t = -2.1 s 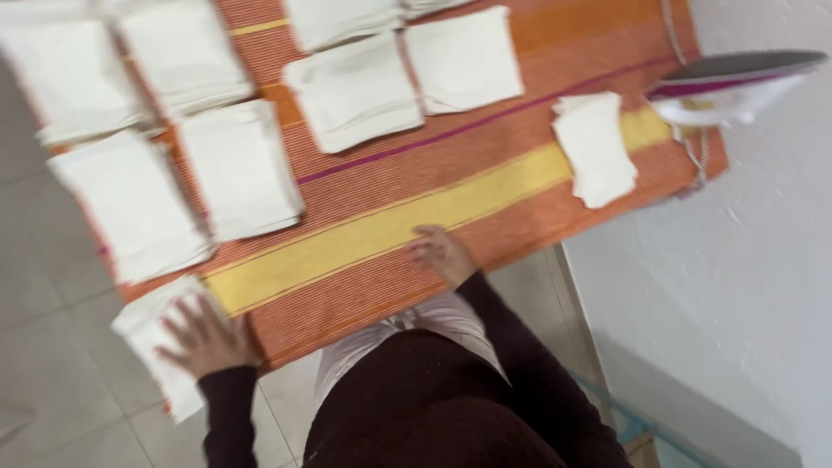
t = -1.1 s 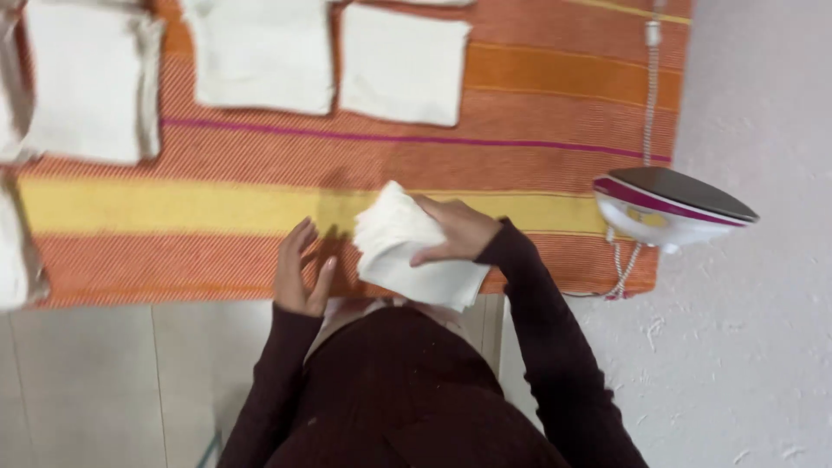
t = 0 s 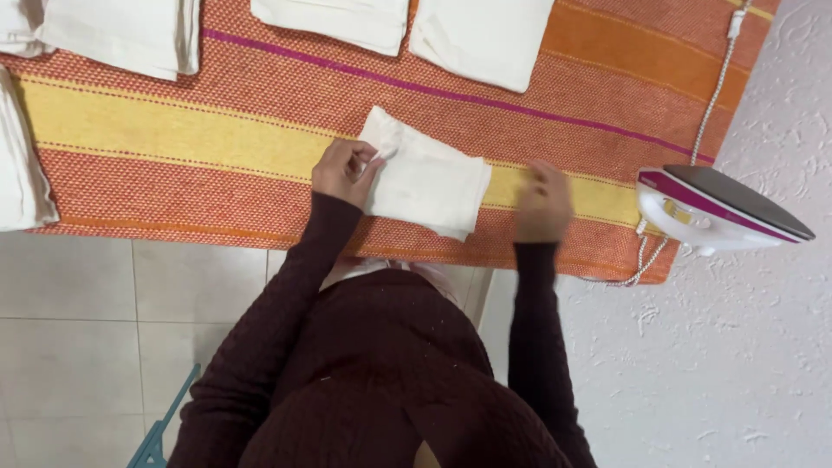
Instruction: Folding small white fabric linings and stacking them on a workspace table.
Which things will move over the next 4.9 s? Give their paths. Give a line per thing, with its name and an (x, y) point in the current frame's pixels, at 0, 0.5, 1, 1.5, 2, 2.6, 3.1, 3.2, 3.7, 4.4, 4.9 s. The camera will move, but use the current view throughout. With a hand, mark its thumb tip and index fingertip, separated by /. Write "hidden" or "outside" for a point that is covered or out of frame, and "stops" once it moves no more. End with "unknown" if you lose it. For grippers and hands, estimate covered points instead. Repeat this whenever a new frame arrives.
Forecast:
small bunch of white fabric linings: (422, 178) (413, 179) (416, 180) (426, 183) (426, 182) (430, 186) (426, 193) (428, 198) (287, 227) (270, 196) (234, 203)
small white fabric lining: hidden hidden hidden hidden hidden hidden hidden hidden (443, 183) (435, 191) (378, 216)
left hand: (384, 164)/(372, 156) (377, 166)/(374, 161) (396, 190)/(398, 184) (393, 156)/(385, 153) (399, 176)/(396, 175) (402, 164)/(392, 166) (423, 209)/(410, 175) (424, 209)/(418, 188) (237, 203)/(228, 193) (262, 188)/(248, 172) (351, 241)/(352, 213)
right hand: (521, 174)/(523, 169) (396, 173)/(397, 167) (411, 179)/(403, 168) (414, 186)/(406, 181) (411, 175)/(412, 158) (425, 183)/(420, 183) (429, 194)/(427, 191) (430, 203)/(428, 188) (344, 229)/(338, 210) (478, 189)/(497, 187) (364, 247)/(377, 191)

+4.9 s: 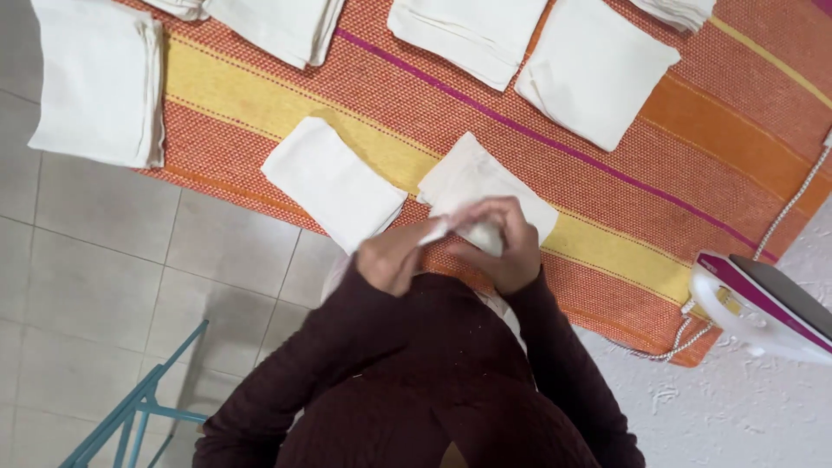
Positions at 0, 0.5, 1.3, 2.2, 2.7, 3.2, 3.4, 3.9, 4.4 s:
small white fabric lining: (465, 230) (336, 193) (322, 186) stops
bunch of white fabric linings: (491, 189) (491, 189) (521, 209) (548, 211) (582, 215) (551, 214) (551, 214) (553, 212) (542, 211)
left hand: (425, 246)/(435, 220) (302, 149)/(298, 142) (520, 228)/(520, 227) (535, 261)/(531, 257) (540, 262)/(537, 257) (541, 264)/(532, 263) (544, 265)/(533, 263) (539, 251)/(536, 247) (537, 256)/(535, 252)
right hand: (438, 254)/(466, 206) (360, 221)/(368, 204) (544, 227)/(561, 222) (537, 223)/(548, 223) (540, 227)/(553, 214) (529, 221)/(546, 213) (525, 224)/(541, 221) (526, 246)/(534, 237) (517, 225)/(535, 218)

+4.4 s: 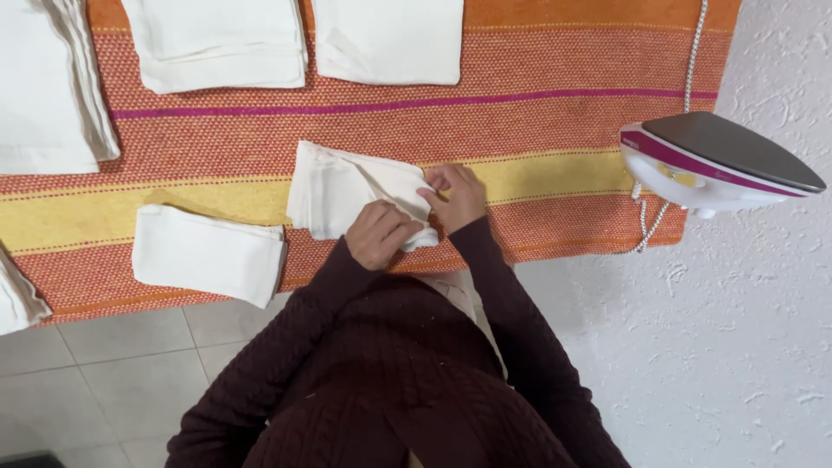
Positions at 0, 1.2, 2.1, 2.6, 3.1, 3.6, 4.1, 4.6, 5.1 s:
bunch of white fabric linings: (365, 196) (368, 198) (369, 202) (360, 213) (293, 225) (470, 228) (508, 210) (512, 220) (503, 219)
left hand: (416, 232)/(419, 226) (419, 230)/(415, 228) (426, 226)/(425, 217) (350, 233)/(358, 186) (207, 245)/(206, 223) (413, 228)/(405, 197) (471, 207)/(472, 178) (514, 236)/(518, 219) (474, 206)/(466, 189)
right hand: (419, 196)/(430, 182) (429, 219)/(430, 213) (426, 246)/(443, 210) (373, 230)/(368, 210) (349, 189)/(342, 174) (534, 217)/(542, 207) (548, 186)/(565, 172) (562, 255)/(559, 248) (547, 201)/(572, 197)

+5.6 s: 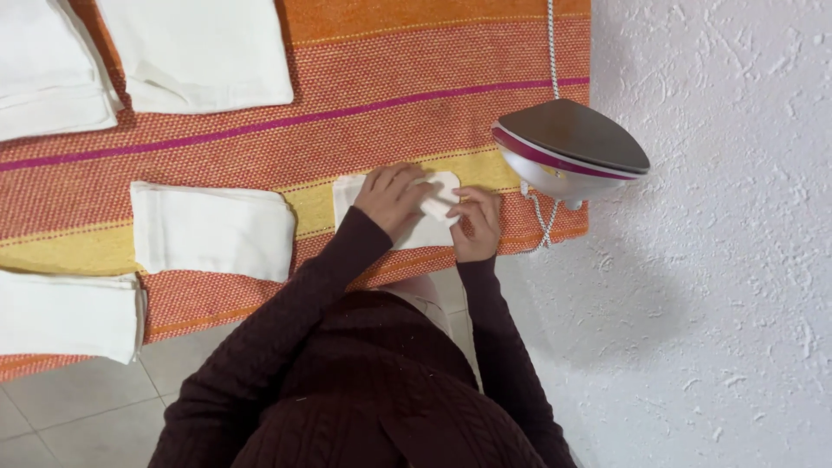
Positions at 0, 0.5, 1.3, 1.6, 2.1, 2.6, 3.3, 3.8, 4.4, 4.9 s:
bunch of white fabric linings: (403, 214) (396, 213) (338, 222) (97, 291) (92, 271) outside outside stops
thin stack of white fabric linings: (213, 231) (213, 231) (213, 231) (213, 231) (213, 231) (213, 231) (213, 231) (256, 221) (224, 241) (226, 241)
left hand: (419, 214)/(434, 187) (359, 207)/(346, 190) (279, 231)/(243, 194) (30, 291)/(6, 272) (63, 260)/(27, 251) outside (78, 322)/(28, 303) (219, 221)/(186, 200) (234, 232)/(230, 224) (269, 218)/(260, 199)
right hand: (452, 211)/(447, 218) (451, 200)/(463, 190) (381, 232)/(396, 203) (163, 286)/(171, 254) (114, 280)/(96, 236) outside (13, 240)/(10, 205) (301, 219)/(303, 189) (291, 210)/(300, 175) (284, 214)/(294, 209)

